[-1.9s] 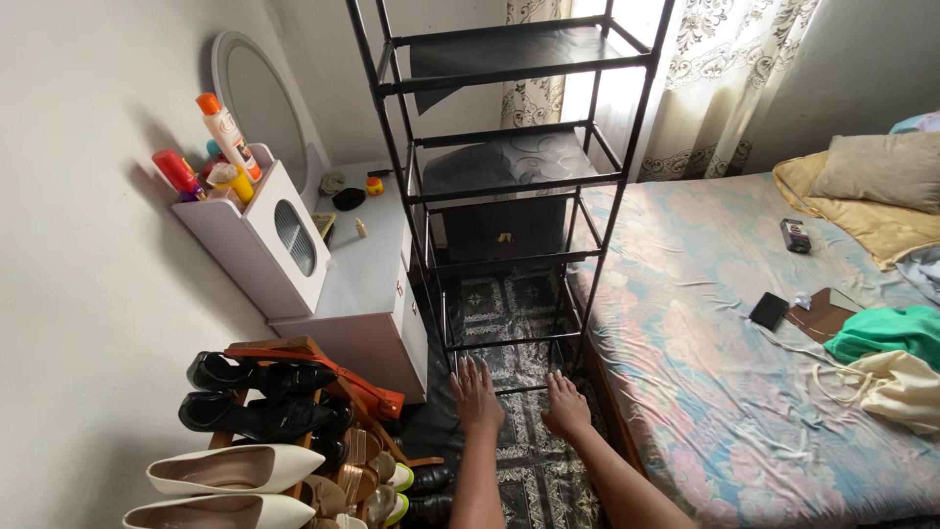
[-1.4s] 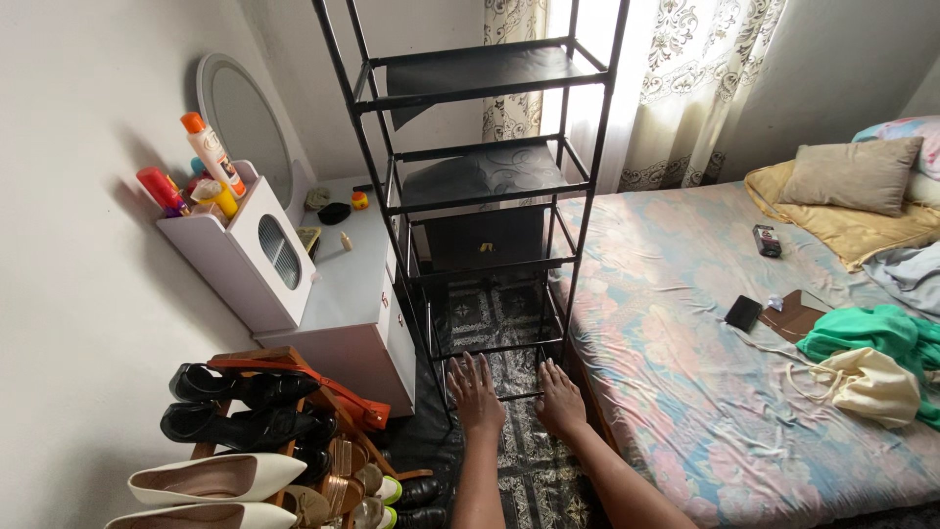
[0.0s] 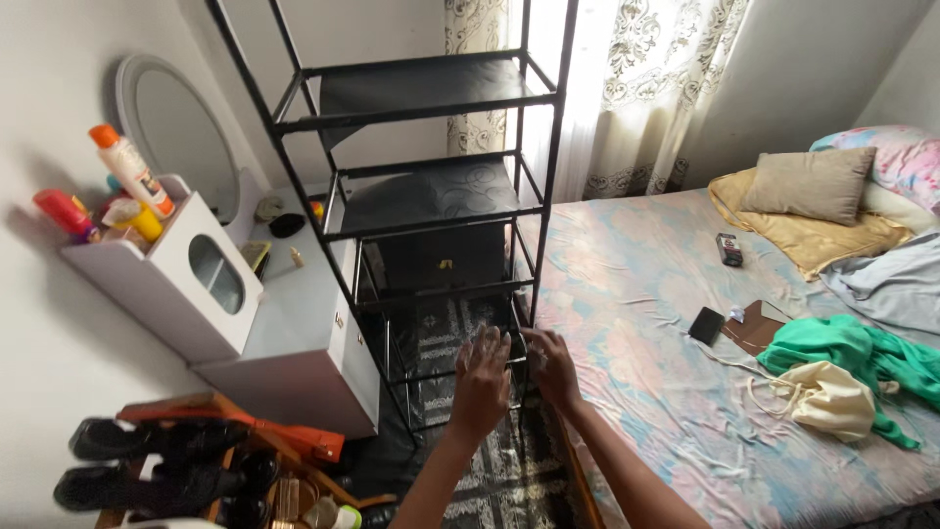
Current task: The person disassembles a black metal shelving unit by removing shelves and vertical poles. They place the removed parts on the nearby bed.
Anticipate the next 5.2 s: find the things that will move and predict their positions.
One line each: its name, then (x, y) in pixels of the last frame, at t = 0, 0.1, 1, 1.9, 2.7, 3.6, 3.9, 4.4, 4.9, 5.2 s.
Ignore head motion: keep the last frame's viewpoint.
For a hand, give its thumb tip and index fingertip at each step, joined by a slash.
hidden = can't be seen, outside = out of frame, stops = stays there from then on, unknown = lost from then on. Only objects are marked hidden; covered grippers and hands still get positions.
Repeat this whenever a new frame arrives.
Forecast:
black metal shelving unit: (435, 223) (435, 223) (439, 231) (446, 224) (442, 224) (459, 221) stops
black shelf section with handles: (420, 88) (420, 88) (430, 94) (432, 84) (427, 91) (425, 92) (426, 90) (428, 91) (433, 81) (445, 82)
left hand: (507, 373)/(505, 339) (501, 327)/(502, 305) (579, 109)/(553, 97) (578, 103)/(549, 102) (563, 128)/(536, 106) (524, 118)/(527, 101) (530, 113)/(527, 100) (525, 117)/(528, 100) (535, 109)/(531, 94) (478, 118)/(469, 98)
right hand: (532, 349)/(525, 330) (529, 305)/(520, 287) (580, 61)/(572, 52) (580, 35)/(556, 48) (572, 32)/(551, 56) (569, 32)/(548, 55) (574, 29)/(550, 57) (578, 26)/(555, 52) (584, 23)/(561, 48) (597, 19)/(577, 42)

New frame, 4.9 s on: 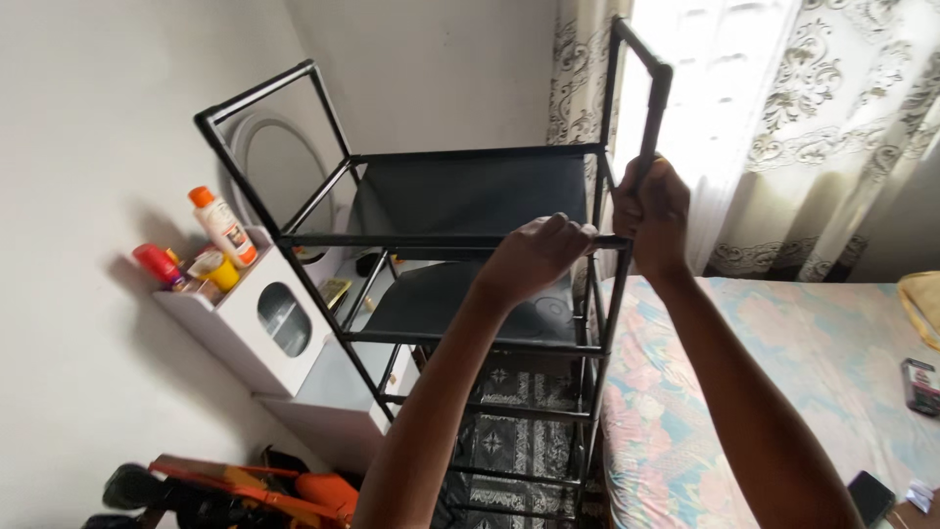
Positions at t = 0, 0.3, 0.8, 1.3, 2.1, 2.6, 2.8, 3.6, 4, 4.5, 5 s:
black metal shelving unit: (496, 345) (487, 352) (463, 343) (436, 342) (436, 349) (434, 351) (419, 350) (455, 380) (486, 381) (493, 339) (478, 325)
black shelf section with handles: (470, 197) (481, 201) (471, 189) (474, 183) (489, 193) (484, 190) (465, 190) (469, 221) (495, 223) (491, 191) (495, 163)
left hand: (589, 251)/(584, 233) (508, 257)/(498, 236) (303, 263)/(331, 275) (356, 269)/(367, 300) (382, 258)/(395, 293) (350, 273)/(365, 306) (332, 274)/(355, 310) (343, 243)/(339, 234) (351, 264)/(349, 242) (358, 258)/(354, 255) (397, 266)/(388, 262)
right hand: (664, 166)/(629, 188) (687, 158)/(656, 179) (690, 148)/(655, 169) (306, 177)/(317, 159) (352, 106)/(351, 142) (343, 124)/(348, 159) (297, 118)/(304, 152) (377, 249)/(398, 226) (646, 270)/(673, 263) (668, 163)/(657, 176) (591, 130)/(597, 115)

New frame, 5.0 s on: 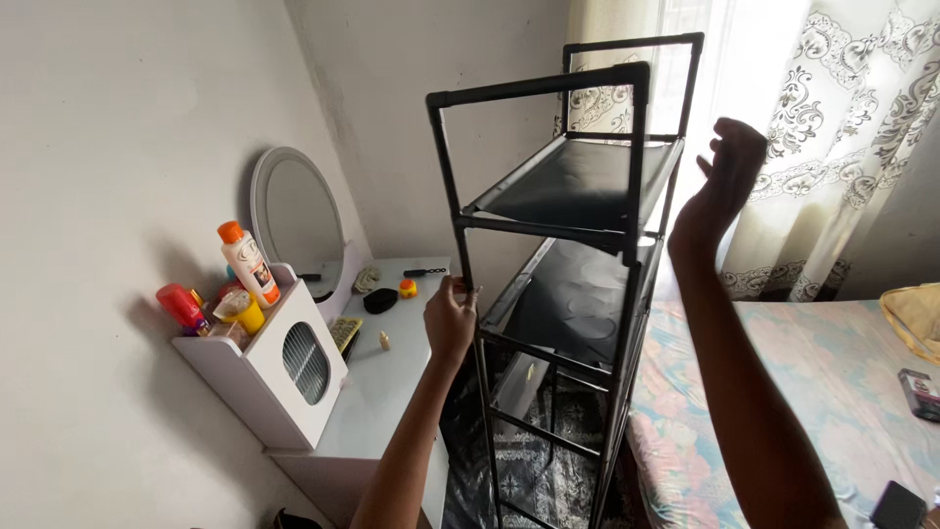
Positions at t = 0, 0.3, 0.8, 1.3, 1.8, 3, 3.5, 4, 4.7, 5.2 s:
black metal shelving unit: (566, 345) (556, 355) (532, 380) (534, 376) (541, 383) (548, 373) (524, 412) (545, 379) (572, 354) (551, 368)
black shelf section with handles: (580, 184) (596, 182) (582, 214) (570, 203) (574, 207) (547, 198) (551, 196) (569, 206) (569, 205) (556, 215)
left hand: (477, 288)/(466, 284) (478, 280)/(474, 278) (481, 269)/(484, 286) (485, 268)/(479, 292) (481, 268)/(487, 282) (488, 294)/(491, 315) (457, 283)/(459, 317) (480, 346)/(437, 345) (488, 358)/(467, 341) (439, 349)/(440, 349)
right hand: (721, 150)/(714, 136) (499, 187)/(507, 166) (447, 174)/(447, 209) (444, 161)/(447, 199) (448, 160)/(447, 197) (459, 147)/(452, 186) (442, 322)/(440, 284) (606, 361)/(617, 343) (545, 383)/(576, 376) (675, 317)/(692, 307)

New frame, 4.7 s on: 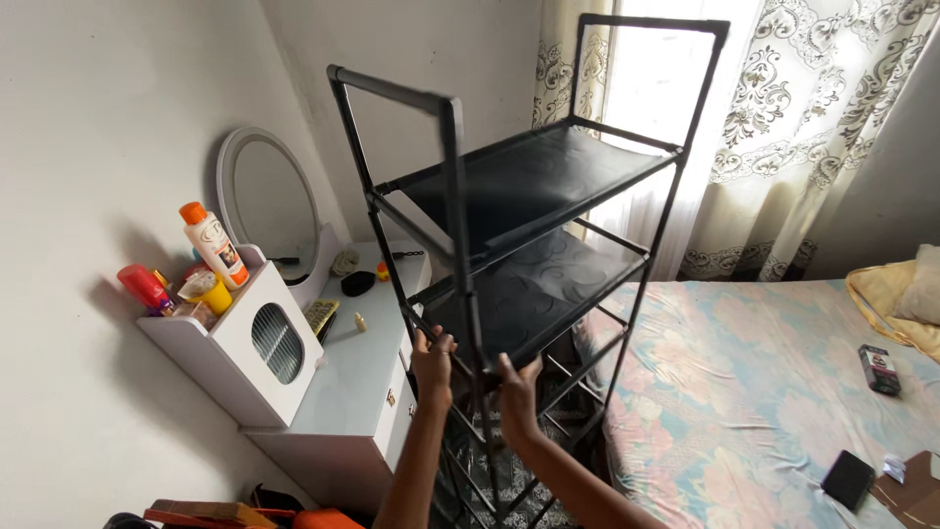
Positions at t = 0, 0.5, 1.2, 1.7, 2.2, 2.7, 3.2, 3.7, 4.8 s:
black metal shelving unit: (529, 331) (511, 346) (533, 347) (534, 346) (510, 343) (527, 352) (534, 347) (527, 340) (534, 358)
black shelf section with handles: (521, 187) (513, 198) (521, 201) (506, 203) (513, 191) (506, 202) (517, 201) (527, 182) (521, 207)
left hand: (449, 338)/(429, 323) (402, 332)/(404, 332) (706, 216)/(692, 179) (723, 160)/(715, 158) (712, 126)/(707, 130) (724, 199)/(716, 176) (467, 376)/(415, 385) (403, 332)/(390, 339) (442, 317)/(447, 316)
right hand: (500, 358)/(533, 351) (620, 290)/(635, 280) (697, 244)/(667, 255) (671, 235)/(665, 222) (669, 221)/(659, 242) (676, 234)/(664, 238) (685, 278)/(668, 296) (679, 288)/(667, 315) (483, 399)/(488, 352)

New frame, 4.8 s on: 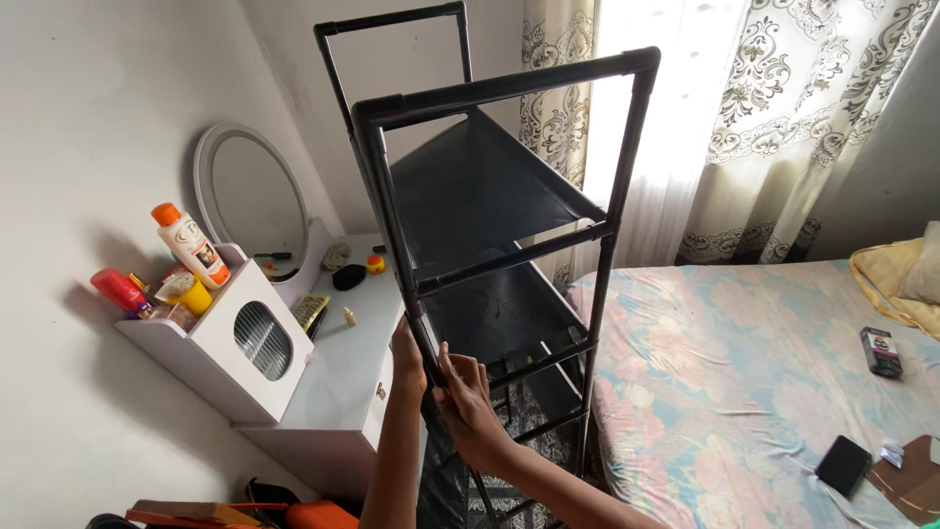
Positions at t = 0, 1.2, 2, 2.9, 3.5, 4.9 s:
black shelf section with handles: (477, 194) (471, 186) (482, 181) (469, 136) (581, 124) (658, 513)
left hand: (407, 308)/(416, 306) (621, 160)/(612, 171) (608, 130)/(608, 149) (626, 284)/(604, 272) (668, 387)/(649, 352) (572, 515)/(578, 495)
right hand: (435, 389)/(439, 342) (580, 237)/(571, 237) (588, 232)/(570, 252) (616, 237)/(599, 211) (629, 213)/(634, 195) outside

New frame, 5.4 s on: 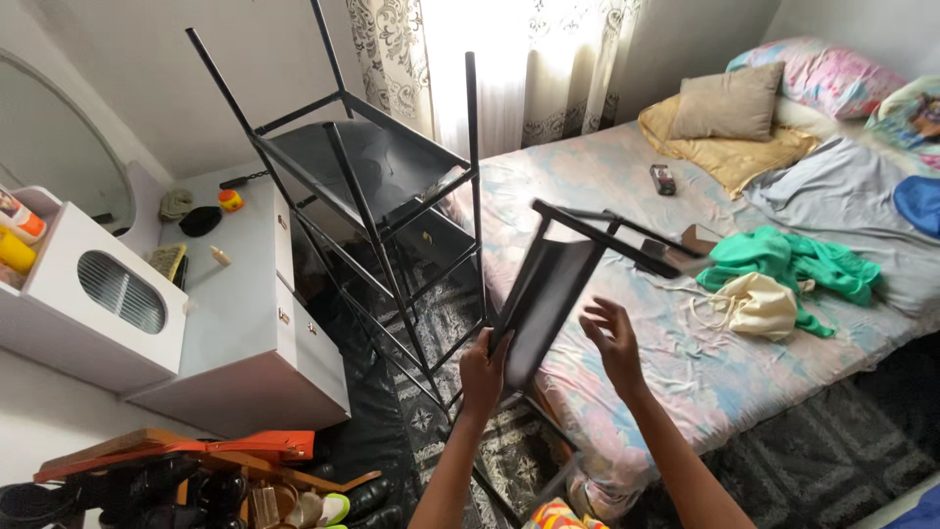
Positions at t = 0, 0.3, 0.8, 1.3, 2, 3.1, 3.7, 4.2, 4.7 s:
black shelf section with handles: (546, 309) (512, 334) (461, 377) (447, 389) (482, 375) (484, 397) (510, 437) (506, 433) (501, 449)
left hand: (506, 338)/(502, 341) (491, 354)/(489, 350) (468, 385)/(471, 367) (510, 367)/(517, 341) (545, 398)/(544, 401) (584, 415)/(574, 396) (486, 318)/(483, 336) (479, 338)/(490, 362) (483, 356)/(496, 370)
right hand: (585, 323)/(594, 302) (562, 300)/(561, 292) (565, 308)/(552, 316) (545, 340)/(536, 341) (550, 390)/(550, 374) (577, 403)/(572, 388) (568, 460)/(562, 436) (512, 359)/(515, 349) (516, 370)/(519, 366)

